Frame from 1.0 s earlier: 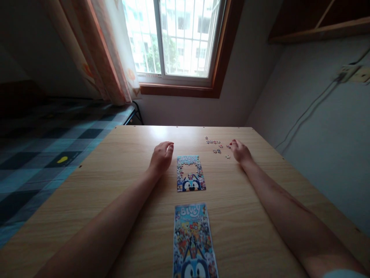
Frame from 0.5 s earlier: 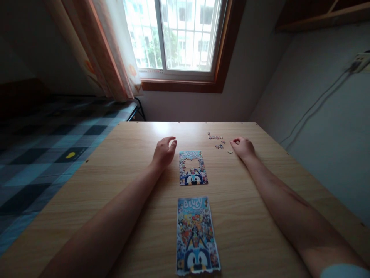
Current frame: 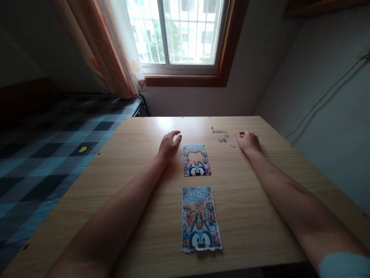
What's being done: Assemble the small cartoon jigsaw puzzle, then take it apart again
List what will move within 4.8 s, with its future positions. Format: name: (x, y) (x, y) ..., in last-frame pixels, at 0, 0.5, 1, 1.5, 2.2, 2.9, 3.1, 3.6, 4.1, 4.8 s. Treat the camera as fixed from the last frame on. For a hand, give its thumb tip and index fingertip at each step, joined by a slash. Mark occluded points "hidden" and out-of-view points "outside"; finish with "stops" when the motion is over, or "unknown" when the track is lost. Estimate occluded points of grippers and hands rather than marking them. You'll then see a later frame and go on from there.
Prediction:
small jigsaw piece: (236, 136) (236, 136) (236, 135) (236, 136) (236, 136) (225, 133) (199, 145) (188, 161) stops
left hand: (180, 136)/(181, 133) (177, 135)/(179, 132) (178, 135)/(179, 132) (177, 135)/(179, 132) (179, 136)/(180, 133) (183, 141)/(184, 136) (185, 146)/(186, 140) (188, 154)/(188, 142) (188, 154)/(188, 142) (191, 159)/(191, 144)
right hand: (237, 135)/(240, 135) (237, 135)/(239, 137) (237, 135)/(238, 136) (238, 135)/(239, 136) (237, 137)/(237, 137) (225, 135)/(223, 134) (201, 146)/(198, 145) (191, 162)/(188, 163) (190, 164)/(190, 163) (206, 144)/(203, 143)

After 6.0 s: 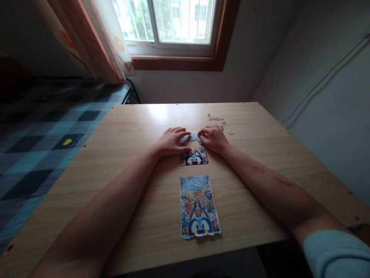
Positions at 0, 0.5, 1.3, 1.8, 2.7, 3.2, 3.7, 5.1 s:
small dark jigsaw piece: (222, 128) (222, 128) (222, 128) (222, 128) (222, 128) (222, 132) (202, 138) (194, 135)
left hand: (191, 150)/(191, 135) (190, 139)/(190, 133) (175, 124)/(178, 125) (174, 124)/(177, 124) (178, 125)/(179, 125) (177, 126)/(179, 125) (184, 136)/(185, 131) (174, 134)/(175, 133)
right hand: (200, 135)/(199, 136) (200, 135)/(198, 136) (221, 113)/(214, 113) (225, 125)/(222, 123) (223, 130)/(221, 127) (222, 134)/(222, 132) (206, 142)/(207, 142) (197, 137)/(189, 127)

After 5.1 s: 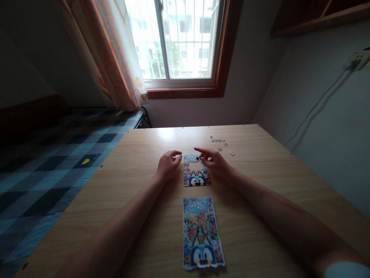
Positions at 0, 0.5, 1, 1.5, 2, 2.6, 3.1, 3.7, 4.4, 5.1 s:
small dark jigsaw piece: (198, 158) (202, 156) (201, 156) (191, 162) (191, 163) (194, 165) (194, 168) stops
left hand: (180, 155)/(181, 154) (179, 156)/(182, 158) (180, 157)/(183, 158) (190, 164)/(191, 164) (190, 165)/(190, 167) (194, 175)/(194, 157) (194, 176)/(193, 157) (194, 177)/(192, 157) (194, 176)/(193, 157) (191, 166)/(191, 157)
right hand: (201, 159)/(194, 149) (208, 156)/(201, 158) (202, 158)/(203, 158) (194, 163)/(194, 163) (194, 165)/(194, 166) (197, 165)/(196, 164) (198, 168)/(195, 166) (196, 170)/(195, 171) (198, 169)/(196, 171) (201, 162)/(199, 163)

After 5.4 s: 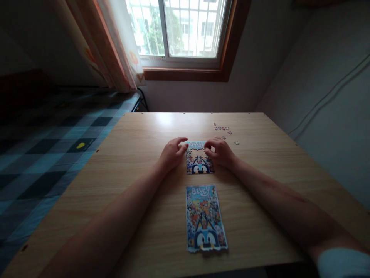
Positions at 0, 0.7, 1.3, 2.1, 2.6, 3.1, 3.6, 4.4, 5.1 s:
left hand: (186, 145)/(188, 140) (187, 147)/(189, 142) (185, 146)/(187, 141) (181, 142)/(185, 142) (175, 138)/(178, 152) (174, 140)/(174, 153) (170, 145)/(173, 141) (173, 150)/(177, 149) (170, 147)/(176, 144)
right hand: (207, 150)/(207, 152) (208, 149)/(215, 153) (206, 150)/(213, 156) (201, 151)/(212, 157) (206, 147)/(212, 159) (209, 146)/(217, 156) (212, 153)/(207, 156) (215, 148)/(214, 152) (239, 132)/(232, 127)

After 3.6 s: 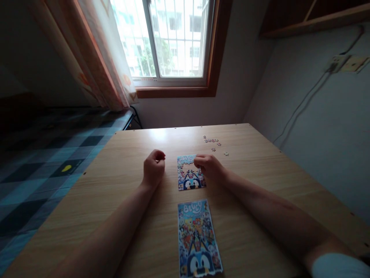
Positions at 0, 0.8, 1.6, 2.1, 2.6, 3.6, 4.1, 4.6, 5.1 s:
left hand: (162, 161)/(165, 158) (165, 167)/(169, 165) (162, 164)/(168, 161) stops
right hand: (203, 167)/(199, 170) (206, 162)/(205, 166) (229, 143)/(222, 139) (217, 147)/(214, 145) (220, 140)/(216, 139) (214, 139)/(212, 136) (214, 143)/(212, 138) (215, 143)/(213, 139) (213, 142)/(214, 141)

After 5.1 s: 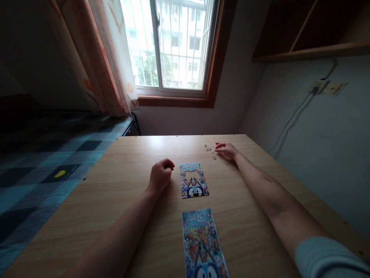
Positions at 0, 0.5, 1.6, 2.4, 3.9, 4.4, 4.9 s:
small jigsaw piece: (213, 151) (212, 151) (219, 140) (197, 170) (193, 172) stops
left hand: (168, 170)/(174, 168) (168, 170)/(174, 168) (168, 170)/(174, 167) (188, 173)/(190, 174) stops
right hand: (214, 151)/(215, 150) (213, 152)/(213, 149) (223, 138)/(224, 137) (198, 172)/(196, 167) (197, 176)/(195, 175) stops

